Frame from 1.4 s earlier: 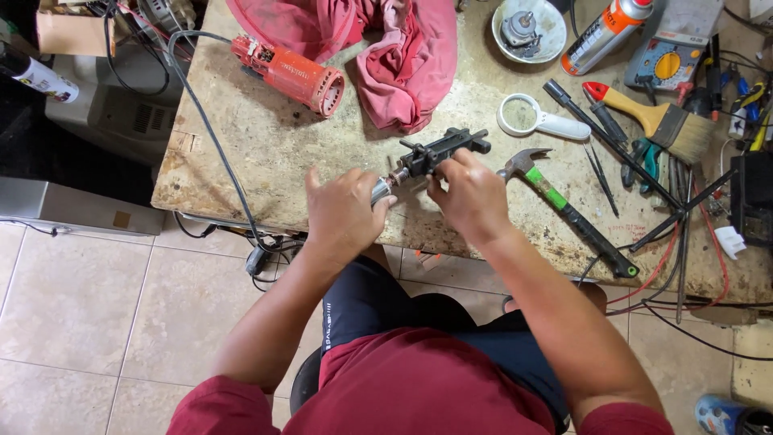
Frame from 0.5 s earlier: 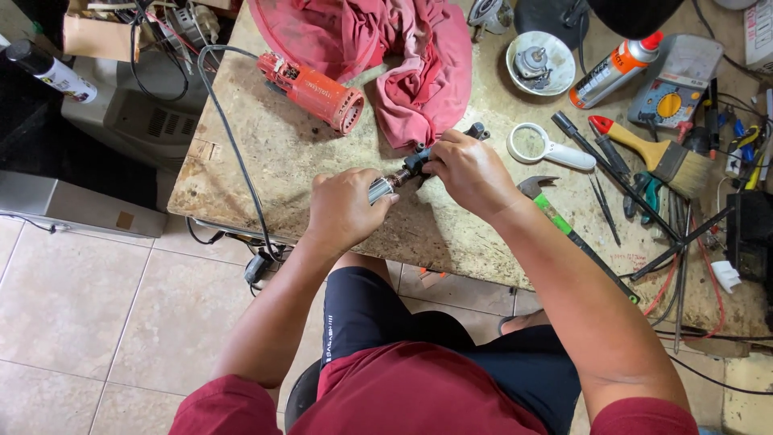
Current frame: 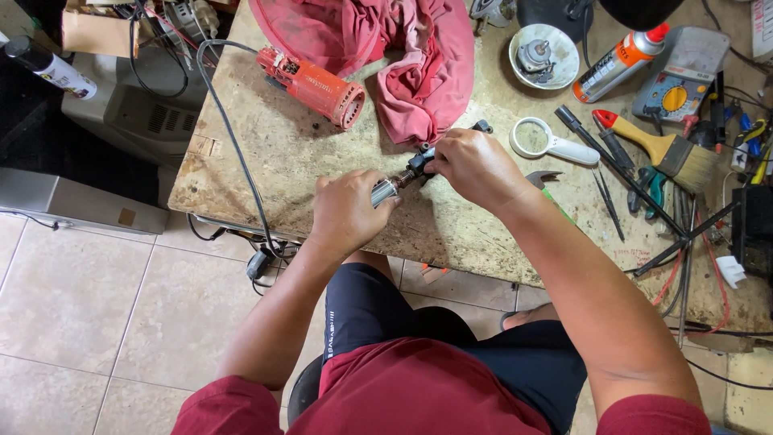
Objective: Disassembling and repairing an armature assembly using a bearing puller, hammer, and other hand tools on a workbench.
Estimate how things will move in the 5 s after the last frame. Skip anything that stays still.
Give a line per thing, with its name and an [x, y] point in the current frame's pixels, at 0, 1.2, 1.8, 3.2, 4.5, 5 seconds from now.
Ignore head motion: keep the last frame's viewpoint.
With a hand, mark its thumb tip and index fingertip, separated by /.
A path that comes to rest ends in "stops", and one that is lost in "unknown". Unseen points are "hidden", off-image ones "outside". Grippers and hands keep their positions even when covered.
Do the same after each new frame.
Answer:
left hand: [393, 202]/[385, 179] [396, 197]/[385, 185] [397, 198]/[389, 183] [393, 209]/[382, 198] [397, 204]/[384, 193] [393, 203]/[384, 184]

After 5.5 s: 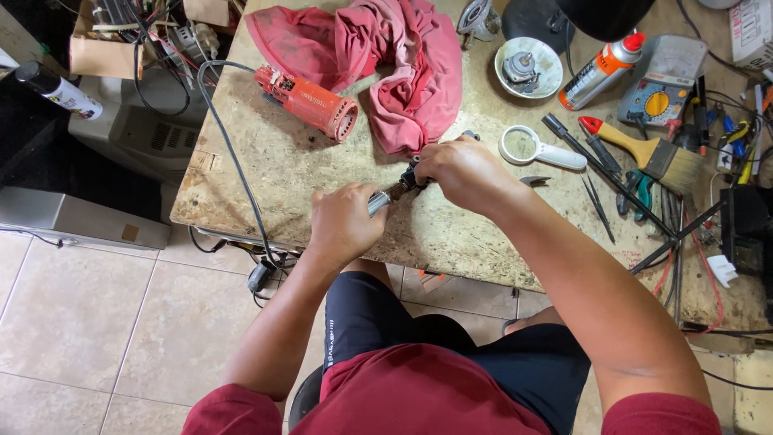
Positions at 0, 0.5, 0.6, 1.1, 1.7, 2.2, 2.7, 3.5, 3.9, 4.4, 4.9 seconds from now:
metal motor armature: [376, 203] [375, 202] [375, 202] [375, 207] [375, 212] [376, 210] [374, 210] [378, 233] [371, 221] [394, 170] [392, 121]
black bearing puller: [432, 163] [433, 162] [433, 162] [434, 164] [435, 166] [436, 169] [440, 181] [439, 185] [441, 171] [444, 148] [442, 154]
left hand: [388, 209]/[380, 192] [387, 209]/[379, 194] [389, 209]/[379, 194] [389, 213]/[378, 195] [381, 217]/[384, 202] [386, 213]/[382, 209] [383, 222]/[378, 195] [392, 229]/[386, 242] [382, 233]/[382, 209] [412, 188]/[407, 154] [402, 132]/[403, 104]
right hand: [432, 178]/[429, 179] [424, 186]/[434, 174] [422, 181]/[438, 175] [429, 185]/[433, 185] [432, 182]/[434, 187] [440, 188]/[428, 165] [442, 194]/[444, 183] [442, 202]/[440, 202] [442, 181]/[441, 184] [461, 111]/[465, 117] [450, 94]/[449, 94]

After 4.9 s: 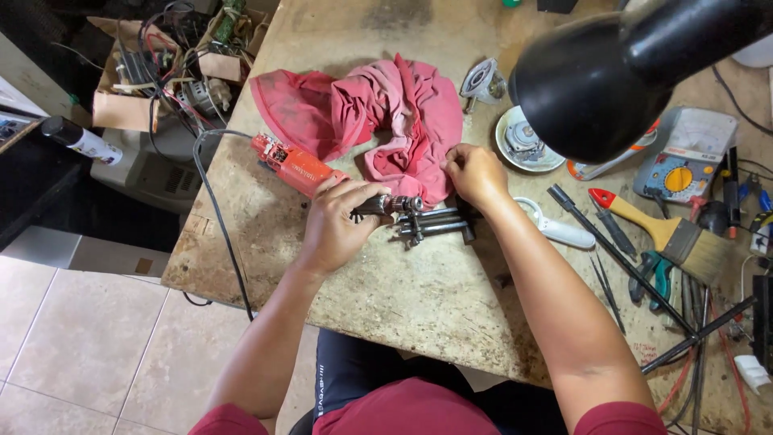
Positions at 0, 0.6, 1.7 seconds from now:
metal motor armature: [376, 205] [380, 185] [423, 267]
left hand: [387, 216]/[387, 190] [394, 195]/[386, 169] [431, 279]/[429, 257]
right hand: [448, 162]/[447, 161] [408, 160]/[404, 138] [527, 311]/[537, 285]

